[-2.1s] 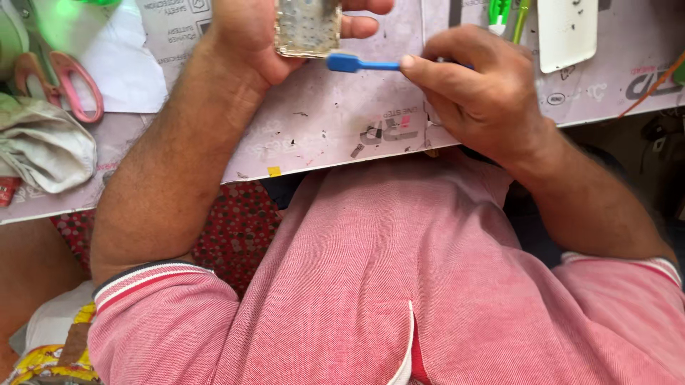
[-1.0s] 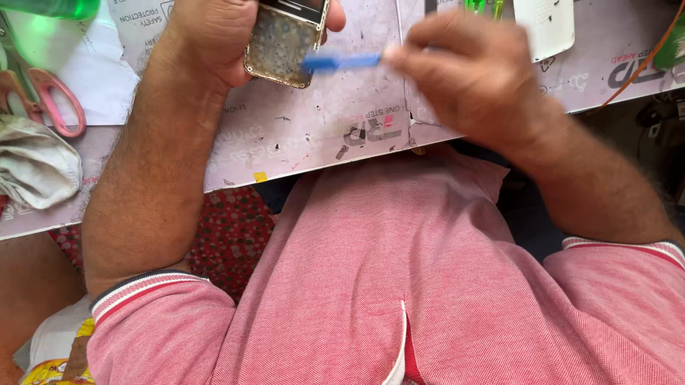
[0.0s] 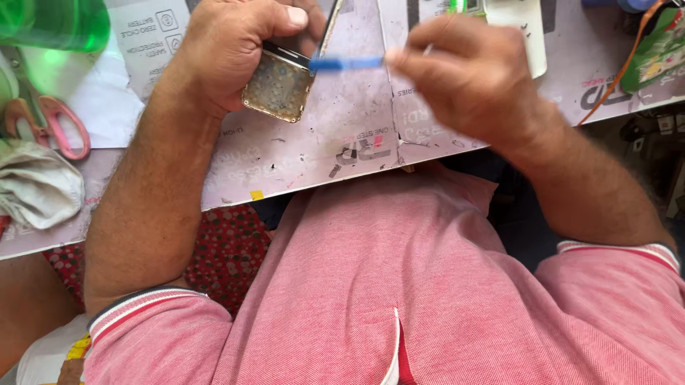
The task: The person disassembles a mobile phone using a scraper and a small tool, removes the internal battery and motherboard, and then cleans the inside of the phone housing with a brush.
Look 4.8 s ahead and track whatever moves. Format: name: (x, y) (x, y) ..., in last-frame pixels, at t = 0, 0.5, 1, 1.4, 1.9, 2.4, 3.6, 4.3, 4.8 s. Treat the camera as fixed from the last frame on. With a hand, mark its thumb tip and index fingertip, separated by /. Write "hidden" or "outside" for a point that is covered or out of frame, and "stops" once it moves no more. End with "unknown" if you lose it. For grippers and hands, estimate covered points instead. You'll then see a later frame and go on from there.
gold phone front housing: (288, 51) (287, 52) (289, 56) (288, 58) (283, 58) (273, 65) (288, 61) stops
blue toothbrush: (379, 62) (382, 55) (397, 33) (393, 49) (397, 36) (380, 39) (399, 39) (405, 42) (410, 42)
left hand: (294, 19)/(313, 28) (294, 26)/(313, 39) (309, 49)/(307, 47) (308, 58)/(308, 50) (304, 55)/(302, 50) (290, 59)/(298, 50) (315, 67)/(319, 20) (319, 64)/(321, 19) (321, 68)/(323, 21)
right hand: (404, 58)/(397, 55) (410, 54)/(406, 45) (427, 36)/(420, 32) (413, 43)/(405, 36) (424, 35)/(415, 33) (412, 39)/(398, 41) (420, 42)/(414, 38) (419, 51)/(418, 47) (409, 45)/(412, 42)

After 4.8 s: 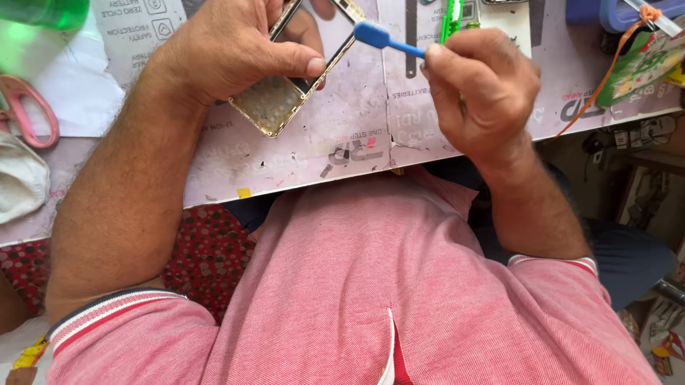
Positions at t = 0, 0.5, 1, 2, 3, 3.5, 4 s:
gold phone front housing: (294, 63) (297, 59) (298, 58) (290, 46) (284, 41) (276, 35) (294, 45)
blue toothbrush: (417, 51) (414, 55) (401, 74) (381, 11) hidden hidden hidden
left hand: (326, 69)/(328, 22) (325, 71)/(330, 25) (325, 72)/(332, 24) (308, 60)/outside (302, 45)/outside (294, 39)/outside (305, 46)/outside
right hand: (415, 54)/(421, 52) (423, 59)/(427, 58) (410, 73)/(408, 67) (387, 24)/(393, 9) unknown

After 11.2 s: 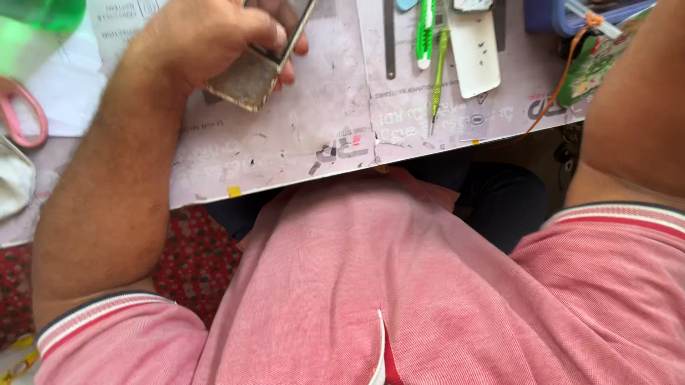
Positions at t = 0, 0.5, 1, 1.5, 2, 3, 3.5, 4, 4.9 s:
blue toothbrush: hidden hidden outside (360, 26) (372, 9) (343, 3) (330, 28) (324, 35) (311, 50)
left hand: (274, 39)/(300, 25) (270, 41)/outside (259, 2)/outside outside outside/(304, 3) outside outside outside outside/(320, 3)

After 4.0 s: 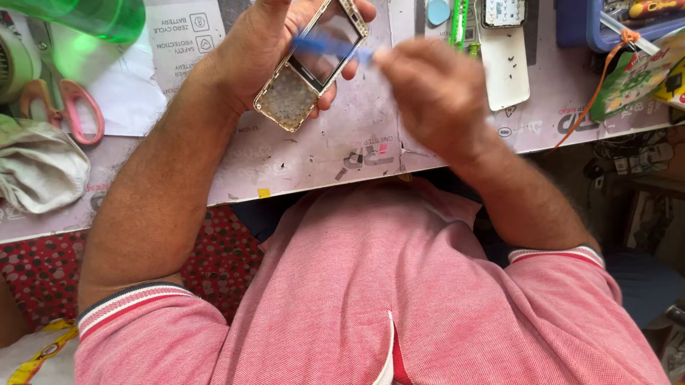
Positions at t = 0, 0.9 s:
blue toothbrush: (364, 56) (351, 69)

